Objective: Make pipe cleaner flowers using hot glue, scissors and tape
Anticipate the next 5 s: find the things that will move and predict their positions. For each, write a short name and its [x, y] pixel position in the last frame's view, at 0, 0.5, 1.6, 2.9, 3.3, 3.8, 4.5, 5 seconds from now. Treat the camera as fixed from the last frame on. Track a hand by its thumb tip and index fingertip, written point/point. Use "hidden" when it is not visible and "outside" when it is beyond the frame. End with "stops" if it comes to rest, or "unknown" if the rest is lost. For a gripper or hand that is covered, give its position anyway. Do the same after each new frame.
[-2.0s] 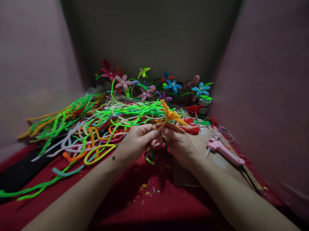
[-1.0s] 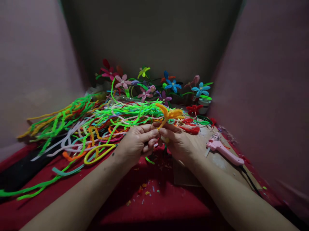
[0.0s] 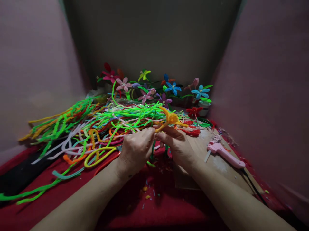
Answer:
left hand: [155, 136]/[157, 139] [160, 133]/[162, 139] [159, 136]/[160, 138] [158, 133]/[159, 140] [161, 133]/[159, 139] [158, 138]/[159, 140] [160, 135]/[160, 140] [158, 137]/[158, 138]
right hand: [158, 135]/[155, 126] [159, 133]/[154, 128] [160, 133]/[159, 128] [159, 135]/[159, 128] [161, 134]/[157, 128] [160, 133]/[161, 131] [162, 134]/[158, 130] [160, 133]/[160, 132]

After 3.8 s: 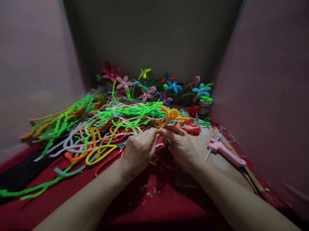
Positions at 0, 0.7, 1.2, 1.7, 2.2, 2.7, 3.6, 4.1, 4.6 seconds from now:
left hand: [158, 136]/[159, 138] [161, 133]/[160, 138] [158, 136]/[158, 136] [160, 131]/[160, 136] [161, 134]/[160, 140] [157, 133]/[159, 138] [160, 128]/[159, 135] unknown
right hand: [160, 131]/[161, 129] [162, 132]/[158, 128] [160, 131]/[160, 131] [160, 132]/[159, 128] [161, 132]/[161, 129] [157, 135]/[156, 128] [163, 132]/[162, 129] [167, 130]/[165, 126] [165, 131]/[163, 127]

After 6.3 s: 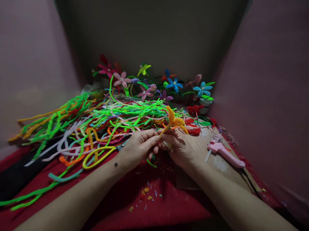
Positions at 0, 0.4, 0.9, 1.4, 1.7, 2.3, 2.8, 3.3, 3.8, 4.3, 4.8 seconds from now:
left hand: [163, 139]/[162, 146] [156, 140]/[159, 141] [162, 138]/[159, 146] [162, 138]/[160, 144] [163, 137]/[162, 147] [154, 140]/[158, 141] [159, 136]/[159, 143] [160, 138]/[162, 146] [159, 140]/[159, 140] [157, 137]/[160, 140] [160, 138]/[159, 148]
right hand: [161, 136]/[161, 133] [160, 137]/[161, 133] [160, 137]/[156, 135] [162, 138]/[159, 133] [161, 137]/[159, 134] [160, 137]/[157, 136] [159, 136]/[156, 138] [160, 140]/[157, 133] [161, 136]/[162, 134] [158, 137]/[155, 133] [159, 139]/[156, 133]

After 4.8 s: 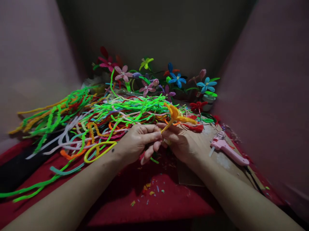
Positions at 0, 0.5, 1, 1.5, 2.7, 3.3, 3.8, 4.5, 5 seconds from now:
orange pipe cleaner flower with stem: [173, 118] [176, 121] [174, 118] [177, 120] [179, 117] stops
left hand: [164, 133]/[162, 144] [160, 135]/[162, 135] [163, 132]/[162, 139] [164, 135]/[163, 140] [165, 136]/[166, 145] [166, 135]/[165, 140] [166, 137]/[166, 144] [165, 133]/[162, 140] [165, 134]/[163, 141]

